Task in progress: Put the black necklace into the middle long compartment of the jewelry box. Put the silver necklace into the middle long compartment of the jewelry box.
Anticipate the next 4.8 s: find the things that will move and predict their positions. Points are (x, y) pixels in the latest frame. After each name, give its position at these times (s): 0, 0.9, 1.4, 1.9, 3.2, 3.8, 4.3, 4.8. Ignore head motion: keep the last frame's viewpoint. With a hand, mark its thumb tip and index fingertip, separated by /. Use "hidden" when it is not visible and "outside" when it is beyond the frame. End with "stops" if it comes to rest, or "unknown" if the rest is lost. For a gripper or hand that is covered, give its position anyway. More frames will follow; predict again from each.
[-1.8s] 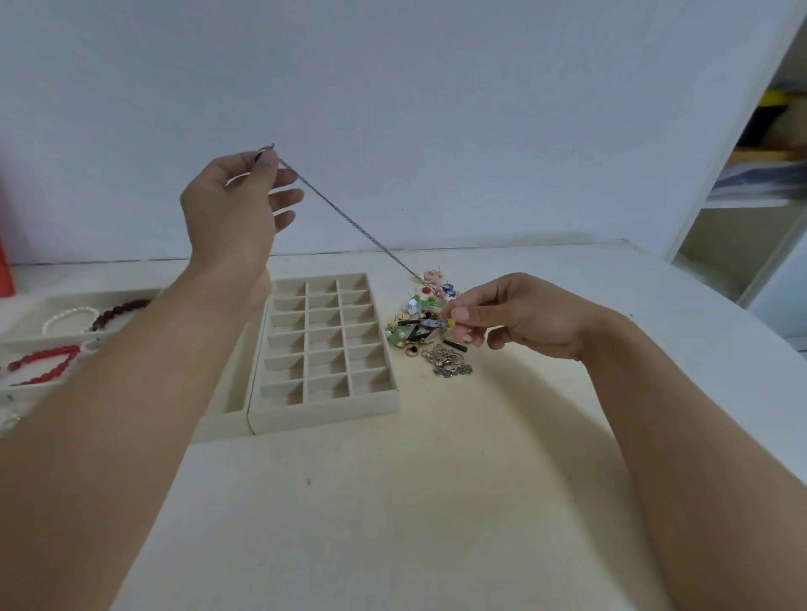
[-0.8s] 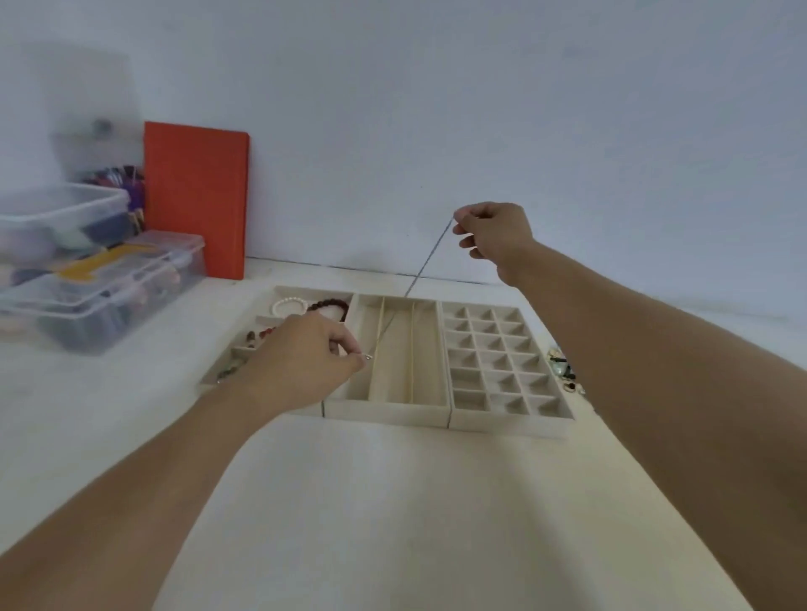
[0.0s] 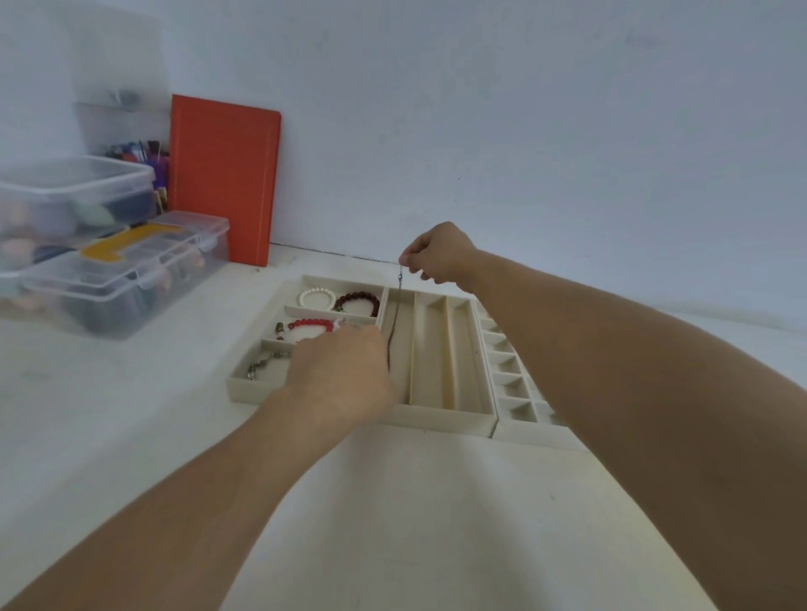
black necklace: (393, 325) (390, 353) (388, 357) (391, 347) stops
left hand: (373, 376)/(371, 376) (363, 333)/(356, 337) (375, 341)/(366, 349) (396, 380)/(385, 404) (418, 377)/(389, 402) (413, 295)/(413, 308) (655, 366)/(664, 373) (649, 418)/(657, 418)
right hand: (407, 260)/(406, 265) (404, 295)/(408, 287) (411, 295)/(409, 297) (408, 296)/(411, 290) (431, 290)/(430, 287) (531, 252)/(539, 262) (674, 355)/(682, 369) (667, 428)/(672, 422)

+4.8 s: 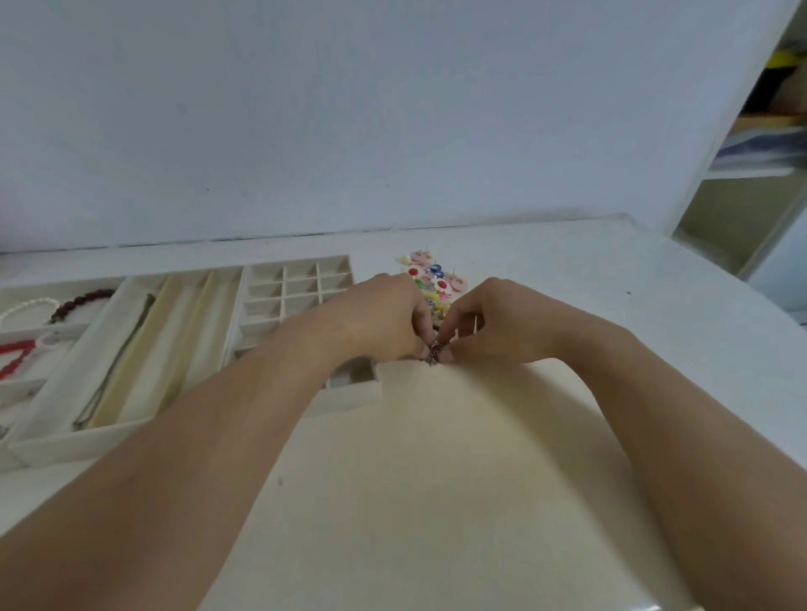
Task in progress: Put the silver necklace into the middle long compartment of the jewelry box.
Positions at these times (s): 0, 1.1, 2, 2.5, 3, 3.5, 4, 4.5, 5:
silver necklace: (434, 355) (431, 351) (470, 272) (461, 328) (449, 350) (457, 307) (446, 234) (407, 239) (286, 274)
left hand: (425, 349)/(433, 346) (393, 315)/(411, 317) (471, 308)/(471, 308) (420, 328)/(426, 310) (446, 303)/(453, 287) (429, 237)/(429, 229) (362, 226)/(364, 221) (289, 204)/(286, 202) (151, 255)/(150, 244)
right hand: (438, 355)/(441, 347) (447, 354)/(451, 354) (479, 236)/(482, 246) (487, 333)/(468, 326) (446, 342)/(439, 336) (462, 300)/(462, 311) (535, 206)/(535, 230) (521, 237)/(518, 247) (414, 297)/(409, 293)

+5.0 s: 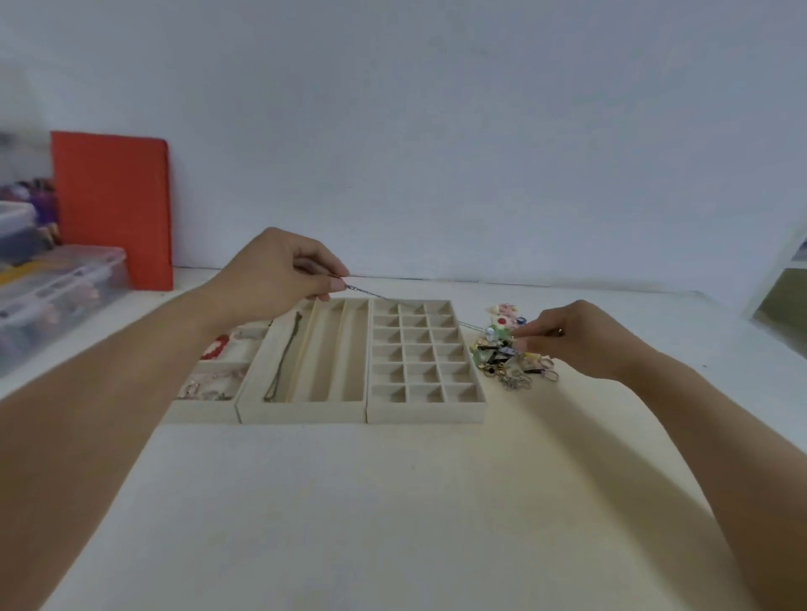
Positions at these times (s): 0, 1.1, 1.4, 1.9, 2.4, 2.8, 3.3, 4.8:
silver necklace: (422, 310) (340, 275) (331, 290) (322, 323) (319, 331) (319, 344) (310, 348) (323, 350)
left hand: (343, 286)/(344, 278) (294, 361)/(293, 358) (310, 378)/(313, 383) (301, 395)/(289, 403) (306, 393)/(289, 402) (308, 389)/(284, 399) (304, 390)/(288, 402) (298, 389)/(290, 406)
right hand: (514, 341)/(510, 337) (382, 188)/(383, 187) (336, 209)/(341, 207) (328, 259)/(331, 257) (325, 284)/(324, 277) (327, 299)/(324, 295) (330, 306)/(329, 303) (313, 326)/(332, 303)

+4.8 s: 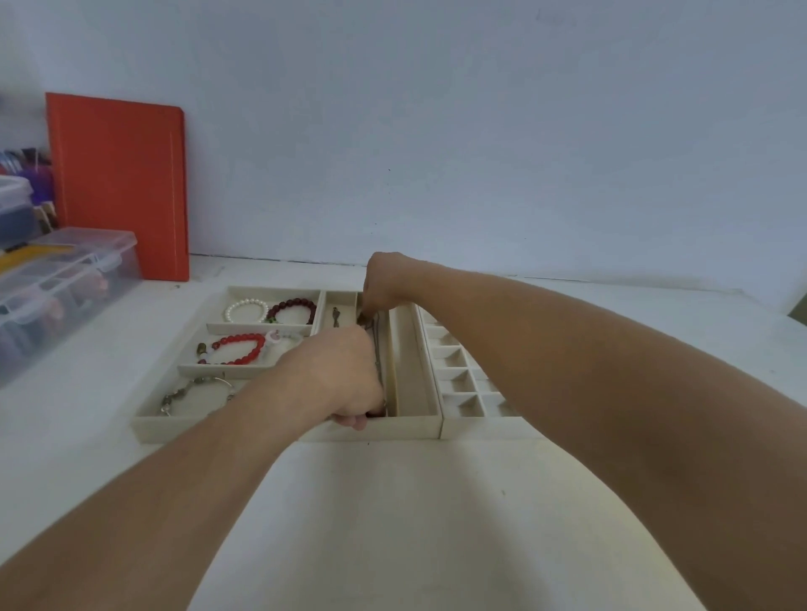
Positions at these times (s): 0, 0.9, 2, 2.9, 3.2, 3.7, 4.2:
left hand: (362, 399)/(360, 421) (357, 395)/(357, 395) (352, 399)/(355, 415) (348, 328)/(342, 333) (347, 347)/(339, 343) (315, 407)/(306, 374) (305, 404)/(310, 411)
right hand: (356, 324)/(378, 298) (383, 304)/(381, 293) (382, 295)/(379, 290) (464, 251)/(457, 253) (549, 266)/(541, 272) (505, 259)/(496, 268) (353, 296)/(354, 290)

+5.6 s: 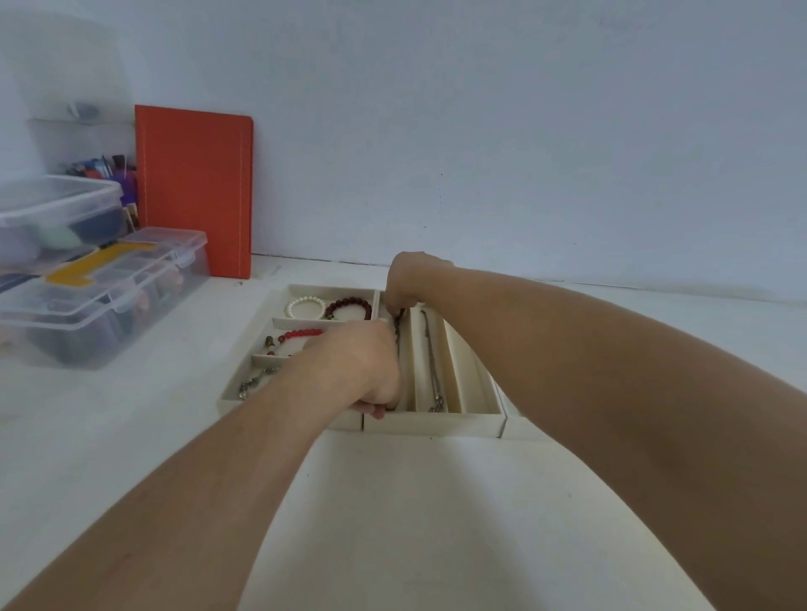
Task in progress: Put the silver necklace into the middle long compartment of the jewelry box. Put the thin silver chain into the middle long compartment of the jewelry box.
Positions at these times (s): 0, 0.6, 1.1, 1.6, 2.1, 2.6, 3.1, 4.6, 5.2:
thin silver chain: (639, 393) (639, 393) (639, 393) (639, 393) (639, 393) (642, 396) (686, 344) (617, 299) (532, 328)
left hand: (372, 390)/(375, 395) (378, 391)/(381, 404) (387, 392)/(380, 401) (407, 305)/(399, 314) (633, 356)/(635, 362) (640, 388)/(650, 386) (701, 344)/(693, 351) (561, 259)/(550, 269) (466, 369)/(469, 355)
right hand: (400, 308)/(404, 294) (407, 292)/(402, 290) (408, 289)/(401, 287) (499, 230)/(499, 235) (643, 333)/(650, 340) (658, 403)/(662, 401) (701, 325)/(701, 336) (702, 336)/(696, 351) (598, 301)/(594, 308)

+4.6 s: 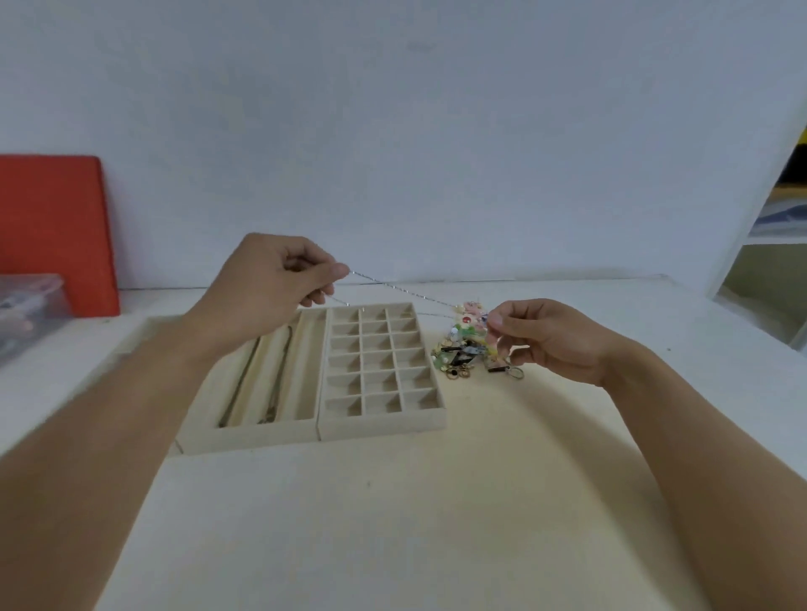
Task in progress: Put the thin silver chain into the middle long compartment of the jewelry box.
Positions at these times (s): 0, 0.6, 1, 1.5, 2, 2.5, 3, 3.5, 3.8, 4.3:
thin silver chain: (403, 297) (328, 333) (314, 308) (292, 328) (299, 339) (299, 339) (291, 335) (287, 335) (285, 335) (291, 373)
left hand: (343, 267)/(339, 277) (256, 381)/(261, 368) (310, 390)/(307, 408) (287, 393)/(276, 396) (288, 407)/(279, 417) (291, 405)/(286, 420) (280, 411)/(283, 410) (284, 413)/(283, 405) (285, 413)/(284, 406) (282, 324)/(278, 326)
right hand: (491, 321)/(494, 335) (412, 300)/(415, 307) (328, 253)/(335, 255) (306, 301)/(313, 294) (313, 321)/(322, 305) (330, 302)/(326, 301) (319, 311)/(323, 299) (324, 311)/(319, 306) (325, 310)/(318, 306) (387, 255)/(399, 255)

